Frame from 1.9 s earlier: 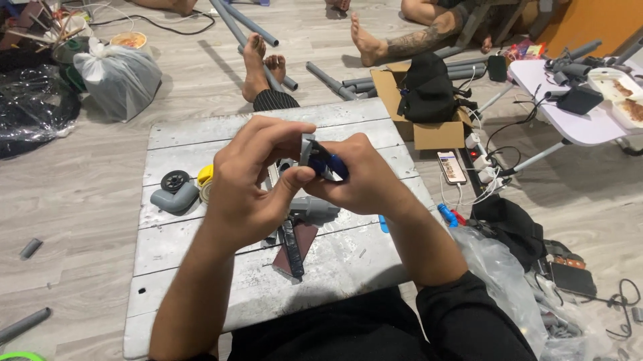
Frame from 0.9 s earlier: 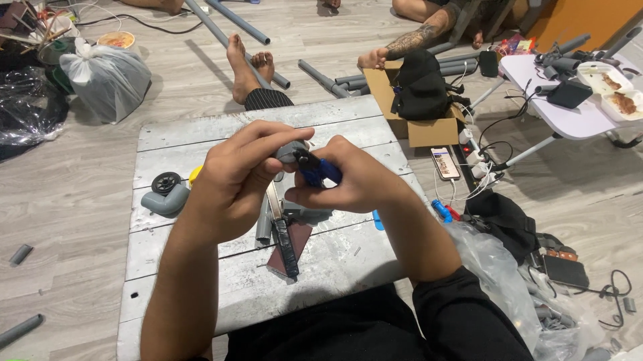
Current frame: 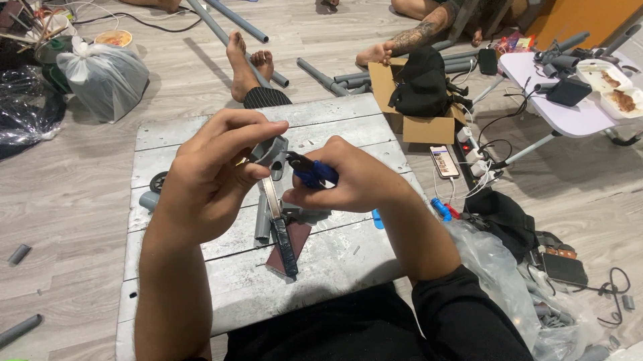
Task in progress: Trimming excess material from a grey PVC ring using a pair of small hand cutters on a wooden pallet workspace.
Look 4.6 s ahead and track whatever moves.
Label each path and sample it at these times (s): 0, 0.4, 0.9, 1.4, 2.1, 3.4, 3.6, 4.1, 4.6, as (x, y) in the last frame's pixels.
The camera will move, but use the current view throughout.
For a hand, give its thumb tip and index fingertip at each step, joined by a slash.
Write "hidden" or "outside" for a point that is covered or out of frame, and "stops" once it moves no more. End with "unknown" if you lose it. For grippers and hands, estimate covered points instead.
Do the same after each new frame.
grey PVC ring: (269, 152) (272, 150) (278, 150) (281, 148) (285, 152) (290, 157) (292, 156) (294, 151) (295, 142)
blue-handled hand cutters: (311, 170) (313, 164) (312, 162) (312, 162) (313, 165) (314, 166) (315, 165) (317, 163) (319, 157)
left hand: (276, 169)/(283, 128) (280, 169)/(285, 124) (284, 173)/(289, 125) (284, 165)/(288, 120) (284, 171)/(294, 128) (300, 181)/(290, 138) (302, 180)/(288, 137) (304, 174)/(291, 131) (296, 159)/(304, 117)
right hand: (293, 205)/(308, 200) (301, 203)/(307, 191) (299, 198)/(309, 193) (290, 196)/(302, 188) (294, 195)/(308, 194) (291, 196)/(306, 194) (289, 195)/(307, 193) (293, 193)/(313, 191) (298, 185)/(310, 185)

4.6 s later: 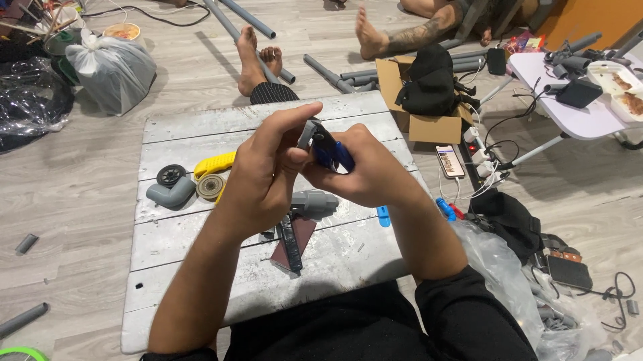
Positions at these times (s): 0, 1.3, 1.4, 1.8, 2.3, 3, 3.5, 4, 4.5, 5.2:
grey PVC ring: (307, 134) (303, 141) (305, 140) (307, 143) (311, 146) (301, 152) (300, 150) (302, 153) (297, 146) (305, 169)
blue-handled hand cutters: (330, 150) (329, 158) (329, 157) (333, 161) (335, 166) (331, 165) (329, 163) (332, 163) (328, 163) (337, 174)
left hand: (308, 151)/(318, 109) (298, 155)/(317, 114) (294, 152)/(318, 115) (302, 152)/(317, 117) (300, 154)/(317, 125) (304, 164)/(314, 129) (303, 168)/(311, 127) (307, 171)/(311, 132) (310, 174)/(301, 127) (318, 204)/(315, 149)
right hand: (308, 177)/(321, 178) (307, 185)/(319, 185) (307, 187)/(318, 186) (309, 191)/(322, 191) (312, 197)/(322, 195) (319, 206)/(315, 194) (317, 202)/(313, 190) (314, 195)/(318, 196) (312, 196)/(312, 187) (328, 205)/(329, 197)

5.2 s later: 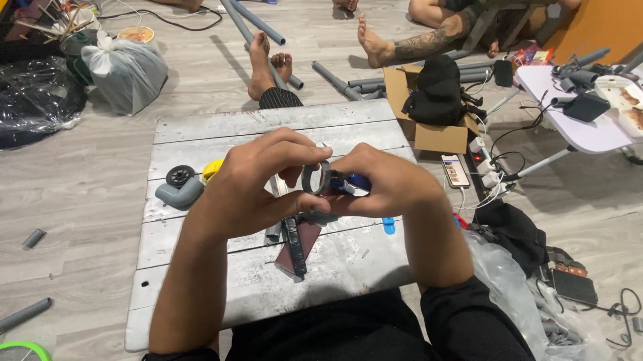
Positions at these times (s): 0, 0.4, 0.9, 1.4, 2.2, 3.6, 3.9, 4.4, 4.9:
left hand: (329, 212)/(327, 159) (329, 215)/(330, 158) (327, 208)/(324, 153) (329, 214)/(323, 151) (330, 218)/(325, 158) (322, 193)/(329, 153) (324, 199)/(323, 153) (327, 198)/(324, 149) (330, 200)/(333, 160)
right hand: (337, 214)/(338, 205) (340, 215)/(339, 206) (337, 214)/(329, 198) (337, 218)/(327, 193) (335, 213)/(327, 198) (327, 218)/(330, 200) (329, 217)/(326, 198) (328, 214)/(332, 197) (330, 210)/(322, 194)

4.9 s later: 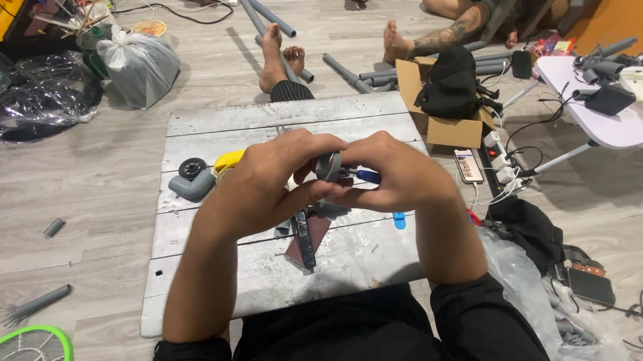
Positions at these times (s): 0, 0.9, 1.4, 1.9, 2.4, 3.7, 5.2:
left hand: (341, 192)/(344, 151) (341, 189)/(349, 130) (331, 181)/(333, 132) (332, 204)/(335, 144) (336, 209)/(339, 147) (337, 212)/(328, 152) (333, 180)/(335, 137)

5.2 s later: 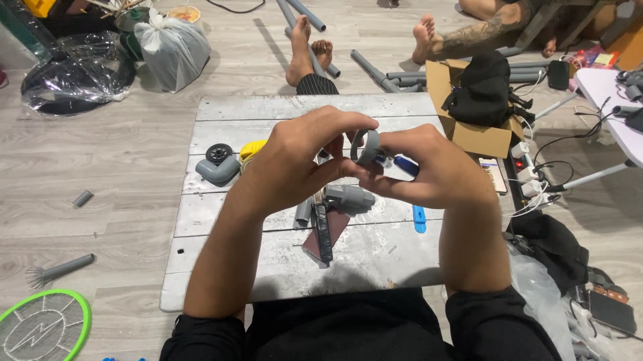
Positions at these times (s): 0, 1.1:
left hand: (364, 172)/(372, 128) (367, 185)/(369, 137)

